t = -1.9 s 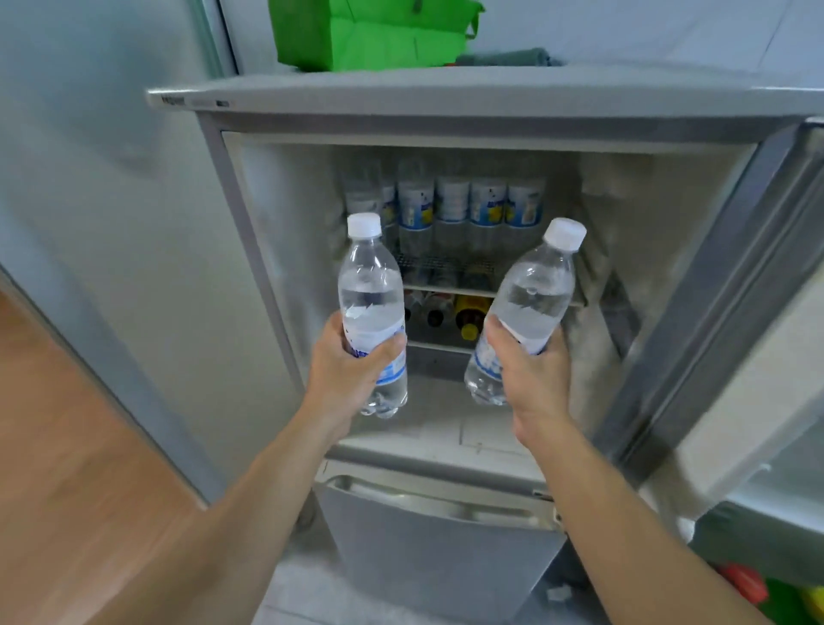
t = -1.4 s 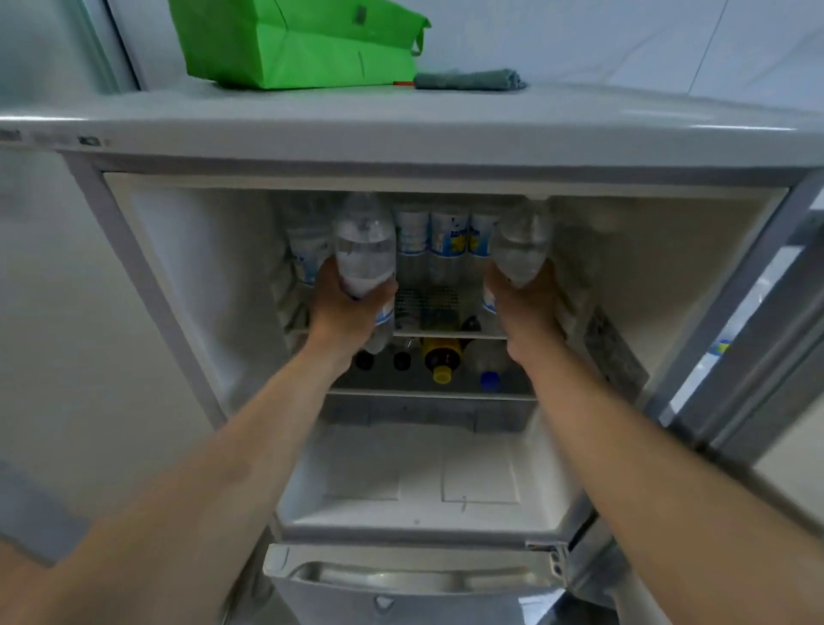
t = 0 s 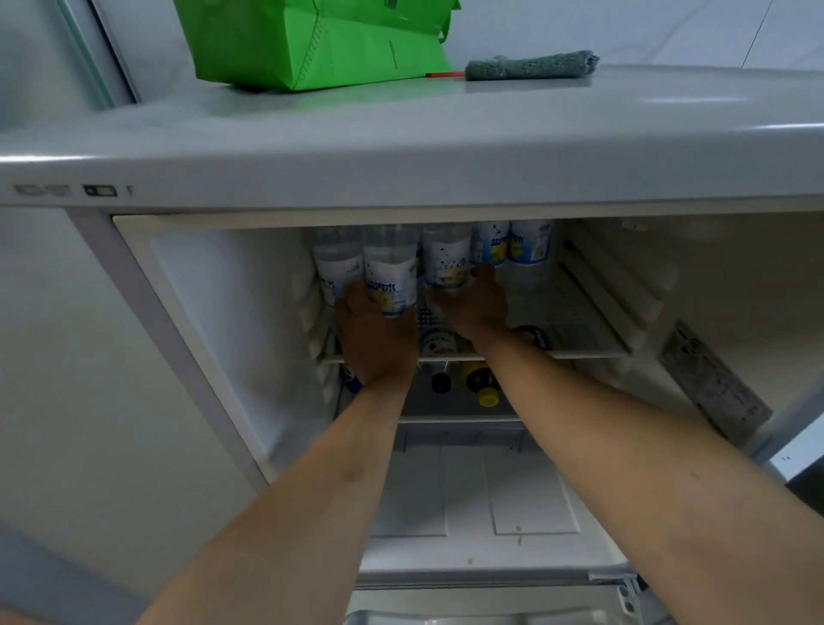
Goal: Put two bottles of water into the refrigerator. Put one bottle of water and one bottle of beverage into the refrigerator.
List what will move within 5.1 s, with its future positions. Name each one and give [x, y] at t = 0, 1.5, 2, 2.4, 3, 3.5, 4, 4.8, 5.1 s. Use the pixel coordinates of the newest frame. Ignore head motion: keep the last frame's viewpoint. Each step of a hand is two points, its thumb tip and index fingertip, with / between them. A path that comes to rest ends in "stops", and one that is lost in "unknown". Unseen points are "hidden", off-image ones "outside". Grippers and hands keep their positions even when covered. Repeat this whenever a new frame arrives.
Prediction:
left hand: [411, 308]/[365, 287] [470, 391]/[467, 376] outside outside outside outside outside outside outside
right hand: [428, 288]/[464, 270] [548, 405]/[550, 394] outside unknown

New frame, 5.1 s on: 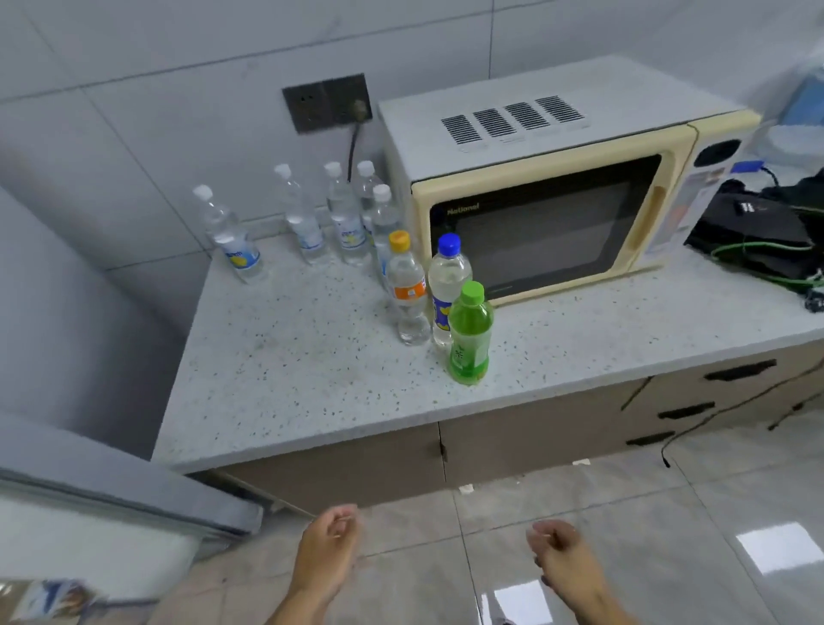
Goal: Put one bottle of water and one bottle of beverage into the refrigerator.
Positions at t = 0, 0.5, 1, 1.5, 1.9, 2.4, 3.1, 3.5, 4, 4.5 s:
clear water bottle with white cap: [232, 237] [232, 237] [232, 237] [224, 234] [254, 272] [309, 327] [331, 340] [319, 424] outside outside
green beverage bottle: [470, 335] [470, 335] [470, 335] [470, 335] [470, 335] [470, 335] [471, 332] [442, 366] [288, 538] outside
left hand: [357, 517]/[359, 515] [261, 325]/[257, 316] [245, 251]/[205, 261] [244, 229]/[218, 237] [276, 261]/[238, 267] [334, 321]/[290, 312] [368, 351]/[328, 337] [356, 432]/[333, 422] outside outside
right hand: [526, 539]/[531, 539] [327, 325]/[327, 319] [326, 323]/[332, 311] [329, 322]/[333, 308] [332, 326]/[332, 304] [383, 361]/[382, 351] [442, 344]/[473, 319] [426, 387]/[433, 362] [277, 595]/[264, 555] outside

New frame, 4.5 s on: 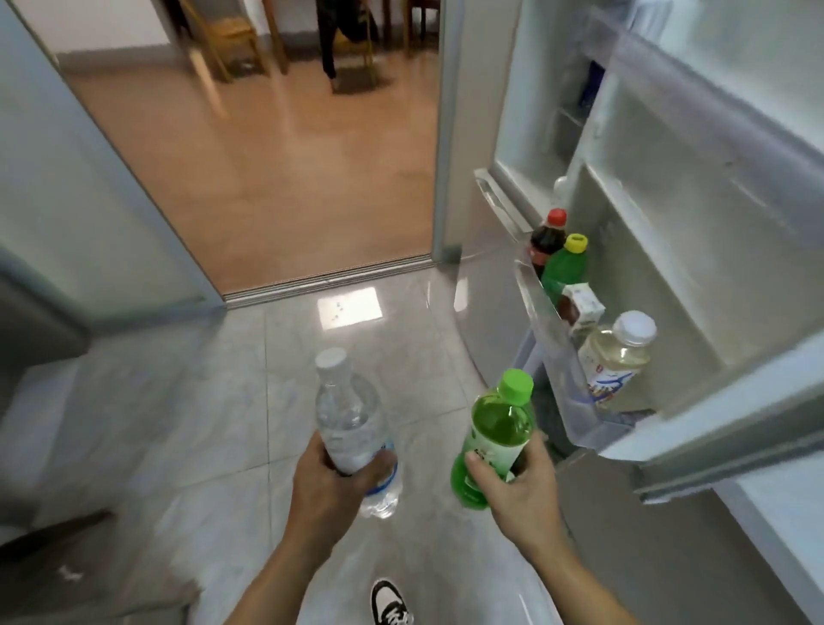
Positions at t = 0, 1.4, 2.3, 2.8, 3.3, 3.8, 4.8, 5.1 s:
clear water bottle with white cap: [355, 434] [394, 159] outside outside outside outside [681, 12] [681, 12]
green beverage bottle: [494, 438] [450, 187] [641, 25] [747, 32] [776, 32] [790, 36] [748, 16] [771, 31]
left hand: [390, 461]/[362, 431] [405, 184]/[398, 169] [577, 33]/[578, 16] [650, 13]/outside [660, 18]/outside [660, 17]/outside [676, 47]/[695, 18] [674, 49]/[695, 18]
right hand: [466, 462]/[485, 428] [432, 196]/[449, 188] [618, 33]/[641, 31] [723, 27]/[761, 32] [742, 42]/[799, 41] [739, 64]/[796, 60] [704, 54]/[723, 46] [729, 50]/[773, 60]

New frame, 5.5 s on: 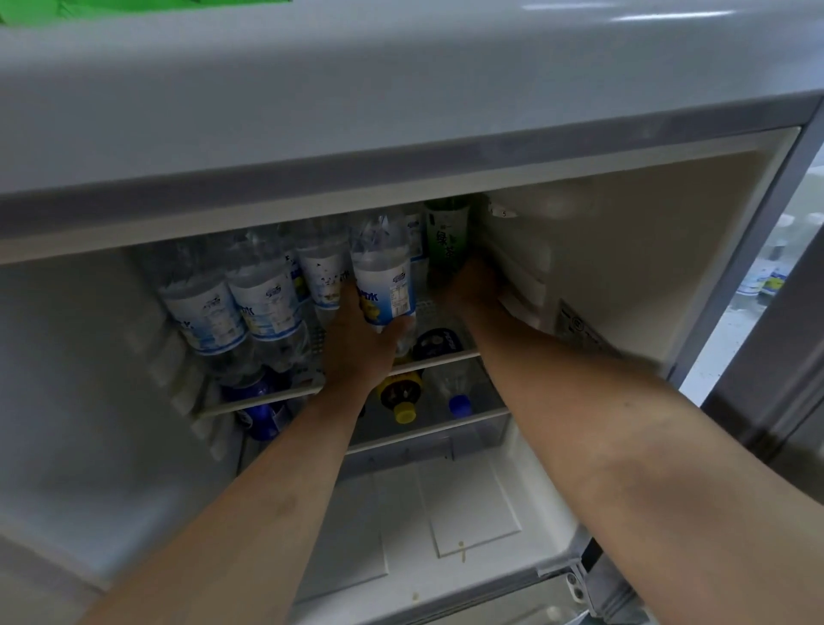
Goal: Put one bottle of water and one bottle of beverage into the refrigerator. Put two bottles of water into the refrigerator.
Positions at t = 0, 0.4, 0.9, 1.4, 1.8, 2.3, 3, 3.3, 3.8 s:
clear water bottle with white cap: [382, 281] [383, 283] [386, 278] [410, 254] [403, 258] [403, 258] hidden hidden hidden
left hand: [410, 314]/[369, 278] [412, 314]/[369, 277] [351, 346]/[354, 327] [359, 435]/[352, 411] [349, 494]/[340, 471] [421, 539]/[426, 531] outside outside outside
right hand: [432, 270]/[458, 256] [442, 267]/[452, 258] [364, 320]/[397, 285] [392, 279]/[430, 256] [409, 294]/[424, 285] [486, 401]/[495, 397] outside unknown

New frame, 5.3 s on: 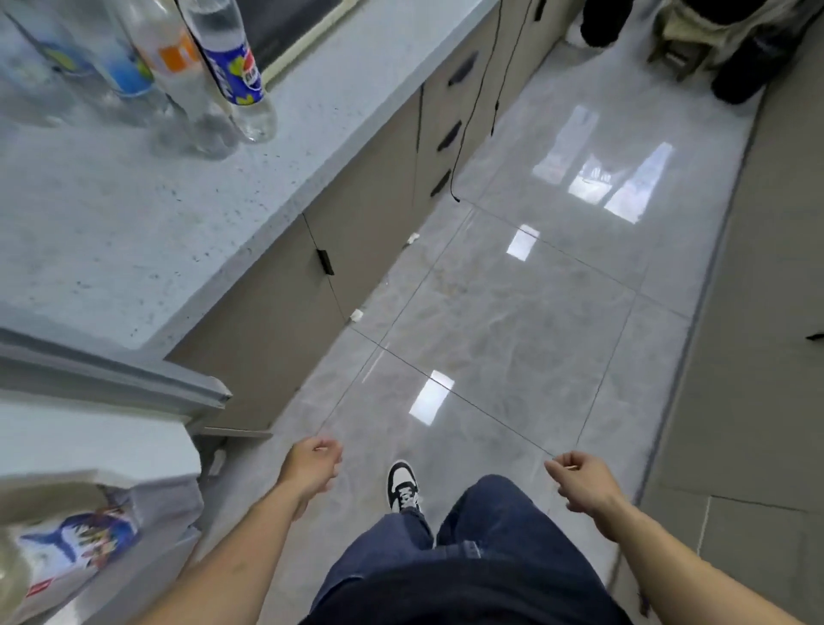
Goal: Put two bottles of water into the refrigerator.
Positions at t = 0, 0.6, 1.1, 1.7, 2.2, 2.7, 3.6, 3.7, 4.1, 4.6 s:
clear water bottle with white cap: hidden outside outside outside outside [9, 16] [39, 127] [43, 133] [53, 167] [98, 195]
clear water bottle with white cap: [113, 58] [113, 58] [113, 58] [107, 53] [126, 89] [130, 101] [128, 150] [126, 148] [144, 156] [190, 185]
left hand: [335, 445]/[341, 450] [331, 414]/[338, 418] [245, 263]/[243, 258] outside outside outside [3, 73]/outside [44, 87]/outside [107, 145]/[31, 151] [145, 169]/[77, 172]
right hand: [549, 465]/[554, 477] [494, 303]/[501, 306] [303, 186]/[310, 189] outside outside outside [26, 32]/outside [33, 50]/outside [107, 137]/[109, 95] [162, 161]/[149, 125]

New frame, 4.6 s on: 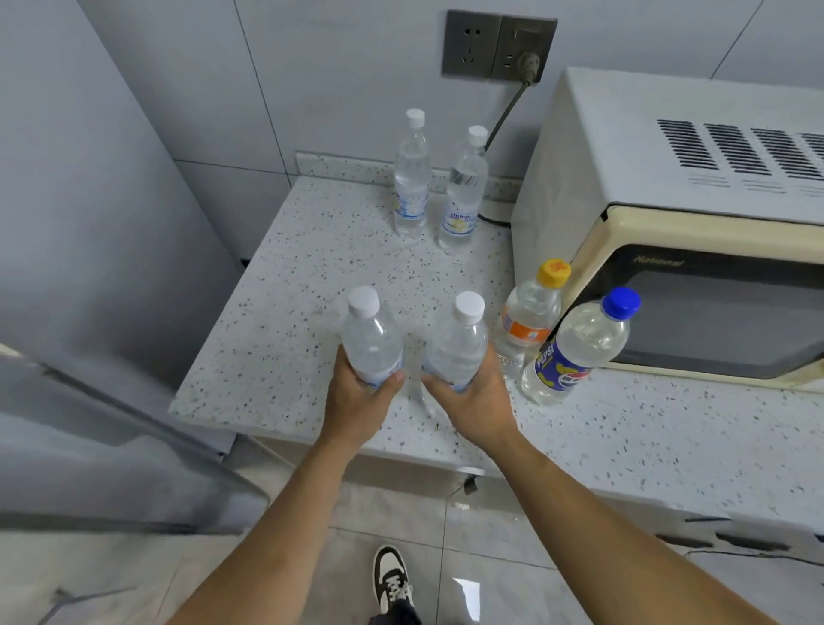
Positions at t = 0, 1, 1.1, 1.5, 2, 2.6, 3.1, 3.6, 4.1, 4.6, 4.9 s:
clear water bottle with white cap: [372, 343] outside outside outside outside outside outside outside outside outside outside
clear water bottle with white cap: [455, 350] outside outside outside outside outside outside outside outside outside outside
left hand: [405, 372]/[372, 333] outside outside outside outside outside outside outside outside outside outside
right hand: [424, 376]/[453, 341] outside outside outside outside outside outside outside outside outside outside

